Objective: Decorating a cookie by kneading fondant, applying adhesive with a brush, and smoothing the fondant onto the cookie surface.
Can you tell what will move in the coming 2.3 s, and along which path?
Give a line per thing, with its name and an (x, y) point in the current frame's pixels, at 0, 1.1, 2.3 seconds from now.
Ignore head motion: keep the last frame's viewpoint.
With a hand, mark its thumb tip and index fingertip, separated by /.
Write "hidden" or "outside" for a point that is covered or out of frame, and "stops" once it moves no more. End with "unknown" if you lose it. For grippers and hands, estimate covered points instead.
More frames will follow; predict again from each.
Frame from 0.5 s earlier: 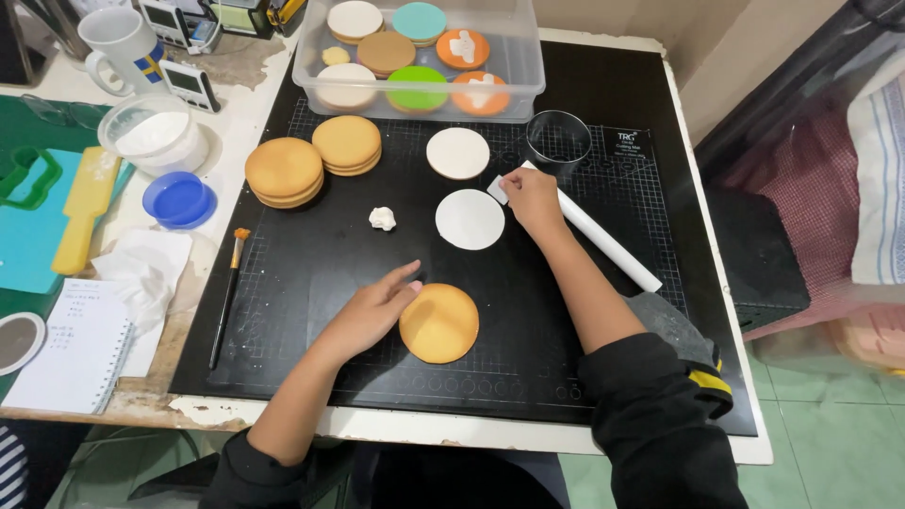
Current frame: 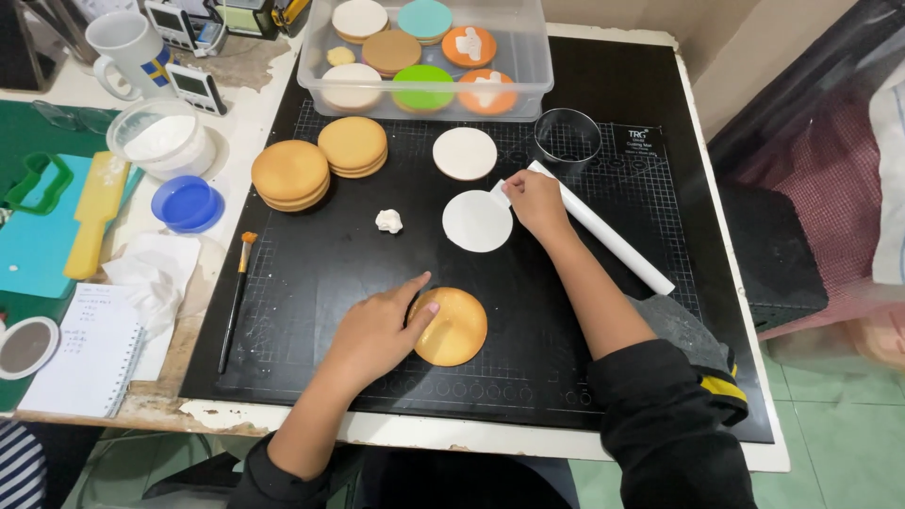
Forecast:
left hand: (432, 303)/(425, 278) (358, 351)/(373, 329) (475, 231)/(480, 215)
right hand: (508, 186)/(507, 184) (491, 203)/(502, 205) (494, 215)/(496, 207)

